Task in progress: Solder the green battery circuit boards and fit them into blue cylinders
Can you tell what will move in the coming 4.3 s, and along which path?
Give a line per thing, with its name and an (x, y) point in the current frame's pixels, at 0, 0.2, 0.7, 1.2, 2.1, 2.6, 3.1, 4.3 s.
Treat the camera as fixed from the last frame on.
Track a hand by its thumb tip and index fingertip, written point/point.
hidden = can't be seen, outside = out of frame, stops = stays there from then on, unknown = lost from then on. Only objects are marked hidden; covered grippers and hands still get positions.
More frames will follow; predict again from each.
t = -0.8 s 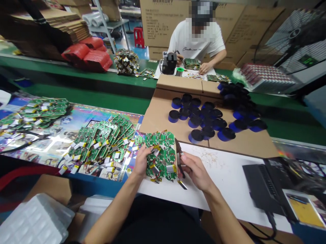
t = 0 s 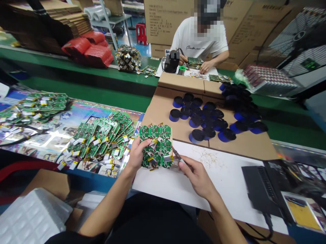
cutting pliers: (179, 158) (178, 165) (177, 168) (179, 152) (167, 163) (169, 160) (173, 157) (187, 151)
green circuit board panel with batteries: (156, 146) (157, 148) (152, 144) (133, 145) (143, 159) (146, 164) stops
green circuit board panel with batteries: (88, 139) (88, 139) (88, 139) (88, 139) (88, 139) (86, 140) hidden (167, 144)
thin beige panel edge strip: (172, 144) (172, 145) (168, 141) (169, 127) hidden hidden hidden hidden
left hand: (150, 138)/(150, 137) (152, 140)/(152, 138) (145, 137)/(144, 136) (127, 141)/(127, 138) (143, 142)/(140, 144) (87, 132)/(78, 133) unknown
right hand: (178, 162)/(173, 161) (180, 163)/(175, 175) (177, 169)/(176, 178) (177, 153)/(174, 157) (163, 165)/(162, 157) (167, 164)/(165, 156) (171, 162)/(169, 156) (187, 145)/(179, 149)

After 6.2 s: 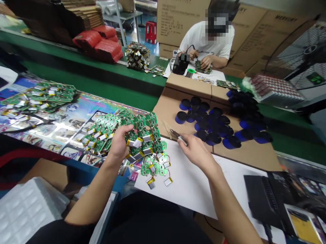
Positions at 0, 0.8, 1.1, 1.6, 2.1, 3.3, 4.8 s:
cutting pliers: (180, 138) (190, 159) (204, 150) (198, 146) (216, 153) (187, 161) (178, 142)
green circuit board panel with batteries: (143, 138) (168, 143) (173, 148) (171, 155) (169, 146) (166, 160) (145, 156)
thin beige panel edge strip: hidden hidden hidden hidden hidden (184, 161) (169, 130)
left hand: (130, 125)/(130, 130) (169, 159)/(167, 153) (179, 168)/(178, 153) (166, 160)/(169, 151) (169, 143)/(167, 142) (166, 149)/(166, 148) (147, 148)/(137, 153)
right hand: (179, 140)/(177, 136) (194, 155)/(190, 153) (191, 156)/(193, 147) (188, 149)/(190, 140) (201, 159)/(198, 150) (189, 157)/(184, 170) (178, 142)/(177, 150)

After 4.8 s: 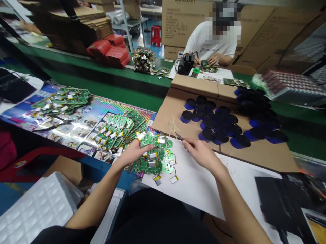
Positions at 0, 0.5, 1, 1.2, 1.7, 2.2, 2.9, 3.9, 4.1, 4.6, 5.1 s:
cutting pliers: (183, 140) (184, 133) (187, 131) (190, 130) (183, 140) (190, 152) (187, 160) (189, 161) (187, 140) (188, 138) (186, 159)
green circuit board panel with batteries: (151, 153) (159, 155) stops
green circuit board panel with batteries: (113, 130) (113, 130) (113, 131) (108, 131) (155, 145) (168, 151) (166, 149) (149, 139) (150, 145) (139, 121) (137, 108)
thin beige panel edge strip: hidden hidden hidden hidden hidden hidden (182, 147) (179, 133) (175, 122) hidden hidden
left hand: (154, 146)/(144, 151) (121, 122)/(118, 117) (111, 124)/(98, 123) (106, 124)/(90, 131) (145, 132)/(145, 129) (162, 140)/(162, 133) (160, 137)/(159, 136) (143, 130)/(143, 129) (142, 137)/(141, 134) (130, 125)/(130, 112) (134, 109)/(133, 90)
right hand: (183, 140)/(183, 148) (185, 137)/(180, 127) (190, 134)/(187, 129) (188, 131)/(185, 134) (185, 145)/(178, 143) (192, 154)/(186, 156) (189, 163)/(184, 167) (189, 159)/(185, 167) (188, 142)/(189, 146) (188, 139)/(186, 141) (186, 156)/(181, 159)

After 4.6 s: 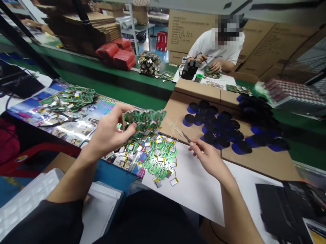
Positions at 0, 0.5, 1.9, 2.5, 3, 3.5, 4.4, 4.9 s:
cutting pliers: (190, 141) (187, 162) (210, 150) (199, 159) (189, 154) (190, 160) (184, 173) (186, 171)
green circuit board panel with batteries: (144, 121) (143, 109) (183, 142) (161, 141) (167, 154) (170, 161) (163, 150) (161, 148)
thin beige panel edge strip: hidden hidden hidden hidden (183, 155) (186, 162) (178, 149) (176, 144)
left hand: (135, 125)/(135, 112) (139, 110)/(139, 91) (151, 153)/(169, 142) (152, 132)/(150, 131) (164, 143)/(160, 140) (167, 145)/(164, 142) (160, 138)/(155, 136) (158, 136)/(154, 133)
right hand: (189, 142)/(187, 144) (187, 158)/(181, 161) (195, 145)/(199, 138) (203, 159)/(194, 155) (189, 158)/(183, 153) (192, 162)/(181, 162) (185, 174)/(179, 171) (185, 174)/(179, 168)

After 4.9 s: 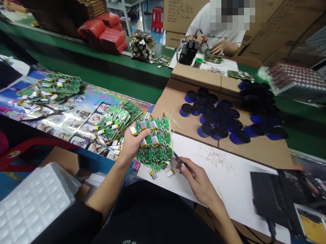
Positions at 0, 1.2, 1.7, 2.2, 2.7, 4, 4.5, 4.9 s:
cutting pliers: (181, 163) (181, 130) (185, 144) (158, 132) (165, 124) (189, 148) (189, 154) (189, 163)
green circuit board panel with batteries: (154, 141) (141, 150) (144, 156) stops
green circuit board panel with batteries: (114, 121) (114, 121) (114, 121) (114, 123) (112, 122) (167, 146) (167, 147) (170, 149)
thin beige panel edge strip: (171, 136) (167, 118) hidden hidden hidden hidden hidden hidden
left hand: (152, 128)/(148, 125) (149, 136)/(145, 132) (128, 117)/(123, 109) (110, 117)/(103, 115) (107, 116)/(103, 113) (160, 137)/(158, 124) (161, 136)/(160, 124) (164, 137)/(163, 127)
right hand: (181, 166)/(175, 160) (183, 133)/(182, 129) (185, 147)/(182, 142) (161, 138)/(157, 130) (169, 129)/(163, 121) (189, 153)/(182, 150) (188, 159)/(182, 163) (191, 163)/(182, 174)

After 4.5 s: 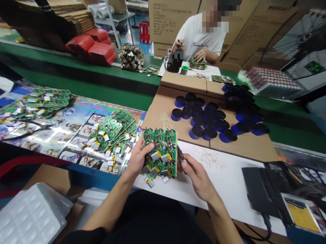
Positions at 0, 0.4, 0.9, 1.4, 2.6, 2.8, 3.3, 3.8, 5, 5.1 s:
cutting pliers: (182, 157) (182, 167) (183, 178) (177, 169) (171, 140) (179, 137) (206, 140) (183, 151) (176, 164) (177, 164)
green circuit board panel with batteries: (160, 152) (163, 155) (162, 155) (149, 148) (147, 152) (155, 150) (167, 135) (143, 155) (154, 165) (153, 163)
left hand: (154, 143)/(152, 131) (157, 143)/(156, 134) (156, 142)/(155, 130) (145, 137)/(142, 128) (146, 150)/(144, 144) (147, 138)/(149, 136) (146, 159)/(153, 151) (142, 138)/(141, 134) (155, 148)/(152, 144) (153, 147)/(150, 143)
right hand: (181, 163)/(176, 167) (184, 167)/(177, 178) (185, 176)/(178, 189) (176, 171)/(171, 176) (161, 153)/(165, 142) (166, 143)/(171, 139) (183, 135)/(191, 130) (182, 152)/(174, 150) (177, 163)/(172, 173) (176, 166)/(173, 174)

